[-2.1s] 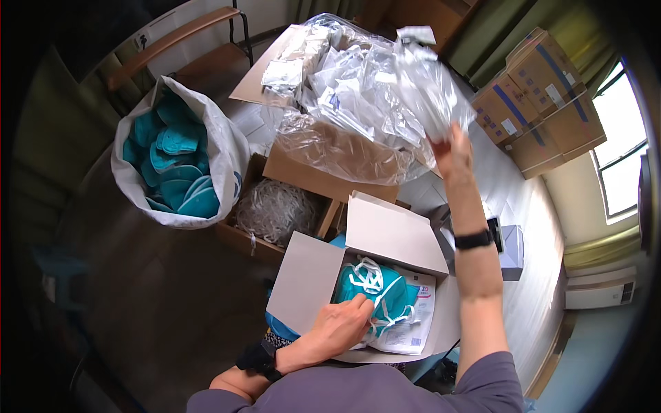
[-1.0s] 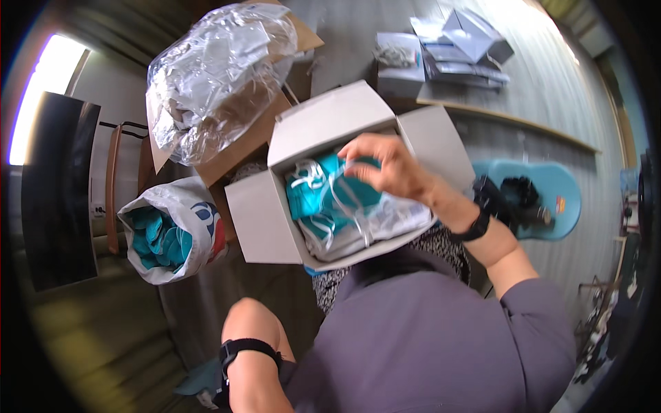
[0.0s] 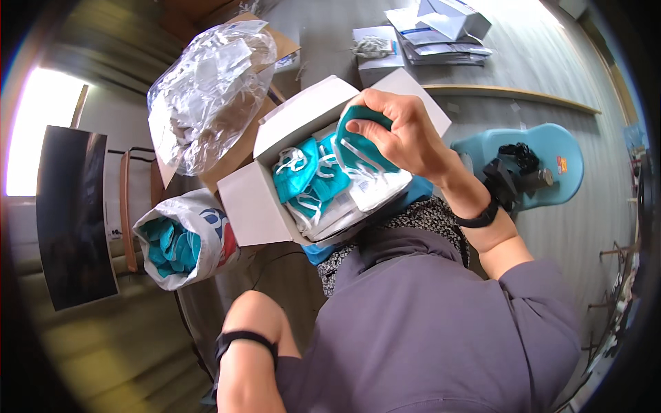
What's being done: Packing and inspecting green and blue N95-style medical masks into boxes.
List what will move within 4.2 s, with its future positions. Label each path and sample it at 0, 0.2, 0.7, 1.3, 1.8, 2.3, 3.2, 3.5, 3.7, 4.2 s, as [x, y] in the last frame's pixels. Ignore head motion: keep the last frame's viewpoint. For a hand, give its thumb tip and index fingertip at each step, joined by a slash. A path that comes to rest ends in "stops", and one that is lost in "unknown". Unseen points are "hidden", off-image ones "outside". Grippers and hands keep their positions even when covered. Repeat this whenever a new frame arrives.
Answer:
teal folded mask: [364, 142] [358, 151] [345, 146] [357, 130] [350, 187] [350, 188] [349, 138] [346, 140] [363, 131] [354, 167]
right hand: [352, 128]/[353, 115] [339, 121]/[340, 107] [321, 132]/[323, 123] [348, 114]/[342, 112] [310, 168]/[292, 158] [320, 179]/[336, 171] [338, 61]/[354, 68] [349, 49]/[366, 57] [377, 32]/[390, 43] [336, 100]/[351, 113]

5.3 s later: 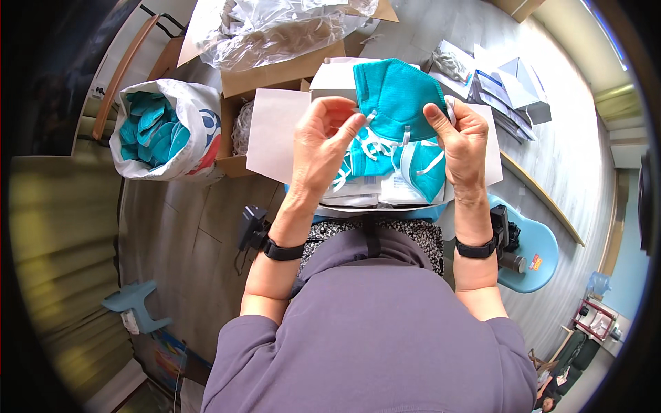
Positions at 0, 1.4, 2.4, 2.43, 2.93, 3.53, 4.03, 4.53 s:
teal folded mask: [423, 170] [433, 159] [416, 175] [418, 173] [449, 152] [459, 161] [452, 155] hidden
teal folded mask: [398, 98] [441, 83] [394, 101] [394, 101] [395, 123] [420, 116] [437, 108] hidden
teal folded mask: [372, 157] [372, 157] [372, 157] [372, 157] [372, 157] [372, 157] [390, 146] [420, 119]
left hand: [362, 115]/[355, 109] [335, 146]/[338, 165] [385, 137]/[384, 163] [387, 138]/[385, 165] [360, 184]/[353, 209] [396, 173]/[415, 147] [377, 128]/[368, 119] [368, 111]/[366, 105]
right hand: [425, 106]/[426, 113] [466, 95]/[463, 103] [385, 127]/[406, 135] [394, 122]/[413, 131] [459, 87]/[470, 102] [538, 95]/[518, 118] [507, 99]/[489, 78] [434, 116]/[443, 131]

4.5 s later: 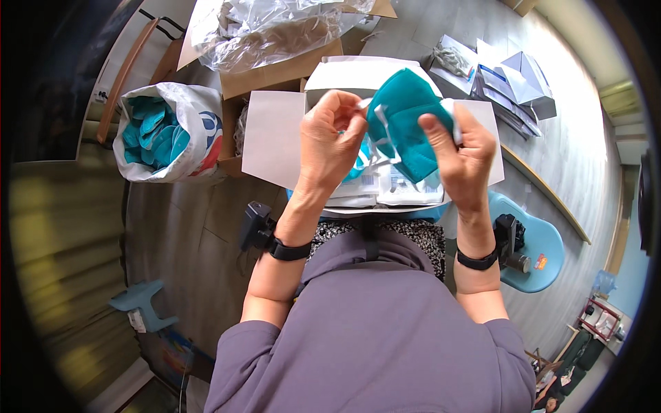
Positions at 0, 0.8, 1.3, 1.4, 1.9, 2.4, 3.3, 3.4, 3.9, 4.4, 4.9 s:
teal folded mask: [410, 122] [419, 124] [430, 120] [446, 121] [442, 113] [377, 140] [390, 97] [398, 94] [373, 75] [410, 47] [415, 92]
left hand: [363, 112]/[362, 106] [396, 142]/[392, 136] [357, 158]/[354, 173] [284, 162]/[294, 172] [363, 130]/[367, 156] [354, 113]/[370, 145] [386, 128]/[386, 148] [385, 119]/[390, 142] [377, 125]/[381, 149] [383, 159]/[379, 184] [382, 135]/[388, 119]
right hand: [429, 117]/[440, 132] [435, 99]/[441, 116] [454, 95]/[455, 105] [470, 92]/[465, 97] [508, 76]/[500, 75] [440, 91]/[430, 75] [390, 113]/[401, 135] [395, 106]/[403, 127] [394, 66]/[389, 69] [465, 47]/[469, 44] [486, 68]/[466, 73]

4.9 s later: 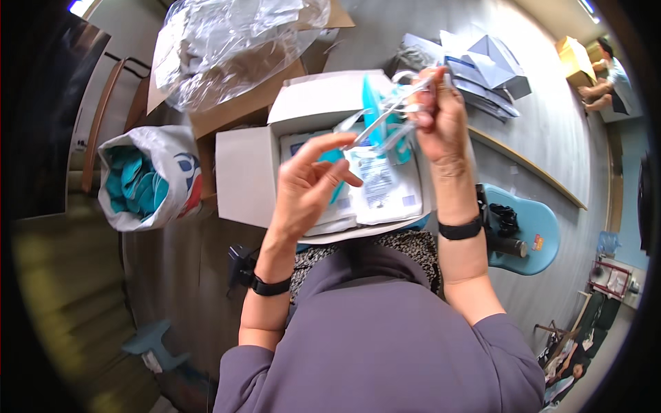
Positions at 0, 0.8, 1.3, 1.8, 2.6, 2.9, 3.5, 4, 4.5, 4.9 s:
teal folded mask: [333, 165] [325, 163] [350, 140] [363, 123] [382, 140] [336, 203] [305, 147] [323, 111] [341, 85] [344, 108]
left hand: [346, 161]/[350, 143] [296, 167]/[294, 161] [317, 152]/[305, 153] [347, 175]/[341, 179] [288, 157]/[311, 181] [314, 148]/[345, 183] [371, 177]/[375, 189] [362, 170]/[370, 197] [329, 204]/[334, 228] [331, 175]/[337, 168]
right hand: [445, 68]/[425, 78] [390, 129]/[391, 125] [366, 123]/[383, 129] [382, 98]/[387, 115] [459, 75]/[442, 79] [401, 90]/[378, 85] [355, 160]/[389, 162] [385, 76]/[386, 71] [393, 69]/[405, 79] [370, 99]/[402, 114]

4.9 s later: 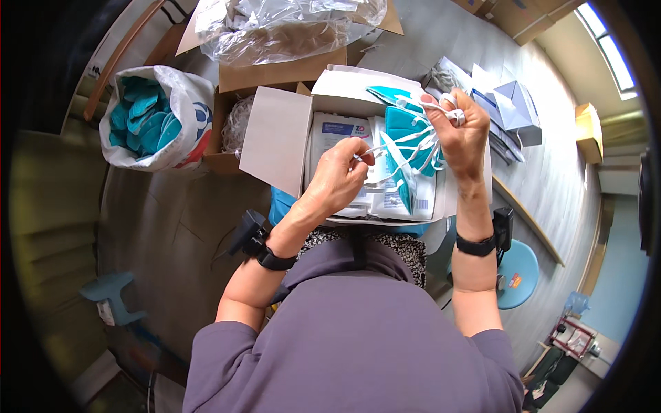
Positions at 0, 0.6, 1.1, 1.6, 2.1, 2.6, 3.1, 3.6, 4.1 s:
teal folded mask: [396, 101] [373, 123] [377, 141] [371, 104] [360, 141] [321, 178] [313, 119] [323, 120] [329, 162]
left hand: [357, 161]/[364, 156] [342, 120]/[331, 111] [360, 144]/[338, 122] [371, 129]/[367, 117] [376, 152]/[373, 139] [333, 173]/[332, 149] [308, 129]/[312, 111] [317, 132]/[320, 112] [322, 159]/[328, 139]
right hand: [423, 101]/[446, 123] [341, 219]/[346, 207] [388, 214]/[364, 198] [403, 147]/[408, 135] [404, 140]/[408, 143] [485, 107]/[484, 108] [335, 173]/[340, 171] [336, 165]/[340, 173] [437, 102]/[437, 106]

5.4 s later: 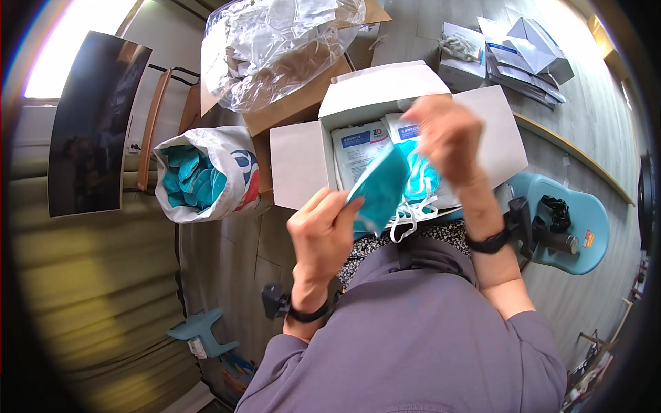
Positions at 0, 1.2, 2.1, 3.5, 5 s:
teal folded mask: [379, 188] [320, 182] hidden hidden hidden
teal folded mask: [419, 173] [419, 173] [409, 164] [362, 147] [309, 162]
white elastic straps: hidden [414, 126] [458, 130] [399, 133] [406, 143]
left hand: [351, 197]/[343, 205] [322, 201]/[314, 215] [381, 171]/[365, 157] [371, 180]/[370, 173] [307, 181]/[307, 162]
right hand: [423, 110]/[426, 115] [424, 96]/[430, 105] [463, 98]/[463, 106] [418, 123]/[411, 122] [393, 129]/[391, 134]

